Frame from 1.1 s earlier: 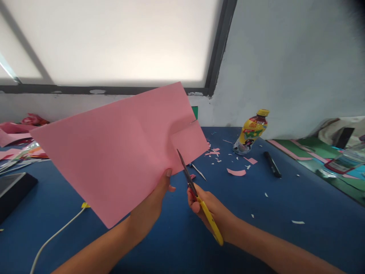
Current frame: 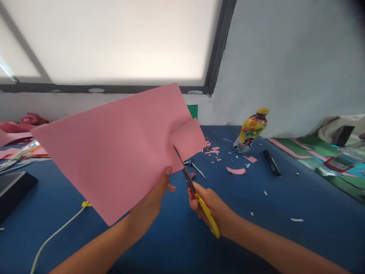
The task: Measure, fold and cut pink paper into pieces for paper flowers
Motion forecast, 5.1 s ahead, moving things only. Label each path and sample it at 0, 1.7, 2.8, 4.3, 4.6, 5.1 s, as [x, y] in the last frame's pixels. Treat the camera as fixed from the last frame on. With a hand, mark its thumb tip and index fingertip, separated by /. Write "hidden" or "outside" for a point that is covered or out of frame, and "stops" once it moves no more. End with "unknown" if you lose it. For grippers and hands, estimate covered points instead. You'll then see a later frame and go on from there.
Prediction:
large pink paper sheet: [121, 148] [130, 150] hidden [160, 142] [150, 135] [155, 139]
red and yellow scissors: [195, 193] [199, 192] [205, 174] [220, 170] [214, 172] [208, 172]
pink paper square: hidden hidden hidden [192, 176] [188, 182] [178, 214]
left hand: [169, 167]/[168, 190] [174, 177]/[170, 198] unknown
right hand: [183, 197]/[189, 201] [186, 198]/[191, 199] [195, 171]/[192, 180] [196, 175]/[208, 175] [191, 181]/[204, 178] [195, 171]/[193, 180]

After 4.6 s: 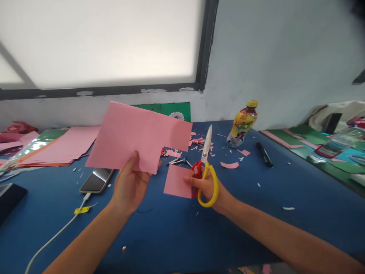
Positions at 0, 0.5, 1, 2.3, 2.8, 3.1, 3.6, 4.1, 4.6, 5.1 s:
large pink paper sheet: [137, 137] [143, 141] [148, 143] [117, 211] [121, 214] [115, 217] [135, 221] [136, 225] stops
red and yellow scissors: [205, 169] [200, 170] [219, 157] [169, 200] [175, 198] [177, 197] [200, 173] [174, 193] [175, 190] [176, 191]
pink paper square: [179, 181] [170, 214] [170, 214] [170, 214] [170, 214] [170, 214] [187, 189] [169, 204] stops
left hand: [138, 152]/[139, 142] [146, 154]/[143, 148] [152, 157]/[149, 147] [100, 216]/[94, 196] unknown
right hand: [183, 180]/[196, 176] [186, 170]/[186, 178] [198, 161]/[209, 163] [178, 207]/[171, 197] [187, 200]/[178, 196] [191, 197]/[183, 196] [200, 182]/[198, 176] [186, 194]/[179, 194] [186, 193]/[183, 192] [183, 193]/[182, 192]

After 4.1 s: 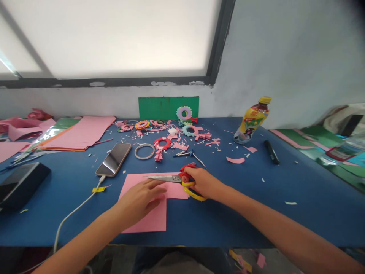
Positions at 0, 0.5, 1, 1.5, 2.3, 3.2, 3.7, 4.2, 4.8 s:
large pink paper sheet: [147, 205] [147, 205] [147, 205] [147, 205] [146, 195] [167, 163] [176, 153] [144, 128] [144, 138]
red and yellow scissors: [180, 180] [182, 178] [182, 179] [196, 159] [196, 162] [213, 152] [226, 155] [212, 164] [199, 173]
pink paper square: [177, 189] [178, 187] [179, 187] [181, 184] [182, 181] [191, 168] [199, 160] [171, 136] [168, 145]
left hand: [161, 197]/[169, 193] [165, 197]/[173, 194] [171, 196]/[174, 196] [180, 196]/[175, 198] [181, 189]/[182, 189] [191, 176]/[198, 180] [192, 149]/[189, 149] [162, 128]/[158, 125] [164, 135]/[160, 135]
right hand: [191, 183]/[186, 182] [192, 181]/[189, 180] [189, 181]/[188, 180] [192, 166]/[195, 162] [190, 170]/[193, 168] [198, 162]/[204, 160] [203, 164]/[212, 164] unknown

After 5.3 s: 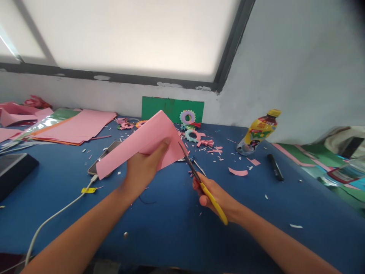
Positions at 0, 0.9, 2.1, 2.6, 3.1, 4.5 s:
large pink paper sheet: [145, 141] [146, 140] [152, 143] [153, 143] [155, 145] [158, 147]
pink paper square: [172, 152] [172, 153] [174, 158] [174, 159] [176, 162] [177, 166]
left hand: [170, 139]/[164, 139] [169, 139]/[165, 141] [174, 144]/[167, 144] [173, 142]/[168, 148] [176, 144]/[172, 150] [181, 148]/[177, 150]
right hand: [205, 202]/[196, 190] [190, 189]/[199, 192] [191, 190]/[197, 189] [192, 191]/[198, 190] [193, 190]/[197, 190] [194, 188]/[196, 190]

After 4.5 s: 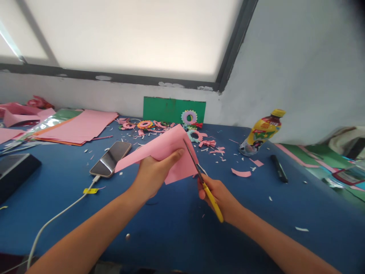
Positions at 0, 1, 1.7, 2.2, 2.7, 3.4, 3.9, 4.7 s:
large pink paper sheet: [161, 148] [183, 159] [207, 150] [199, 147] [189, 154] [184, 116] [191, 130] [193, 128]
red and yellow scissors: [203, 182] [223, 166] [266, 161] [278, 180] [205, 185] [205, 193] [205, 188] [205, 189]
pink paper square: [180, 167] [186, 187] [171, 210] stops
left hand: [185, 150]/[180, 151] [197, 176]/[197, 168] [200, 180]/[197, 159] [200, 162]/[201, 159] [167, 157]/[162, 162] [166, 137]/[162, 146] [179, 146]/[174, 153] [183, 149]/[179, 151]
right hand: [197, 189]/[199, 192] [212, 164]/[208, 173] [230, 156]/[242, 162] [226, 168]/[239, 174] [207, 167]/[196, 193] [209, 192]/[199, 206] [200, 196]/[194, 193] [193, 192]/[194, 191]

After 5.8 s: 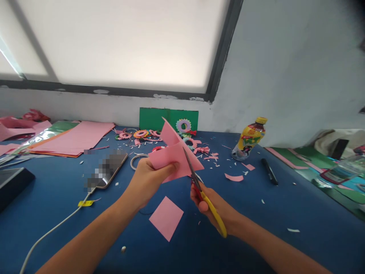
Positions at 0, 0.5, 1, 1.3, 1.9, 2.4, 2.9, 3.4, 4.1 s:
large pink paper sheet: [180, 148] [181, 147] [182, 144] [165, 166] stops
red and yellow scissors: [201, 193] [203, 195] [203, 192] [203, 191] [215, 169] [220, 171] [223, 174] stops
pink paper square: [167, 218] [167, 218] [167, 218] [167, 218] [167, 218] [167, 218] [167, 218] [179, 202] [195, 204]
pink paper square: hidden hidden hidden [174, 169] [165, 163] [154, 160] [150, 149] [174, 191] [176, 187]
left hand: [179, 163]/[176, 170] [181, 170]/[179, 173] [182, 169]/[181, 171] [184, 170]/[183, 172] [176, 167]/[172, 173] [153, 165]/[150, 167] [155, 151]/[152, 149] [175, 191]/[168, 189] [173, 182]/[167, 179]
right hand: [193, 200]/[191, 198] [198, 201]/[194, 199] [190, 196]/[194, 200] [189, 192]/[198, 200] [207, 169]/[208, 174] [219, 171]/[222, 169] [174, 248]/[160, 220] [196, 208]/[189, 197] [197, 189]/[190, 181]

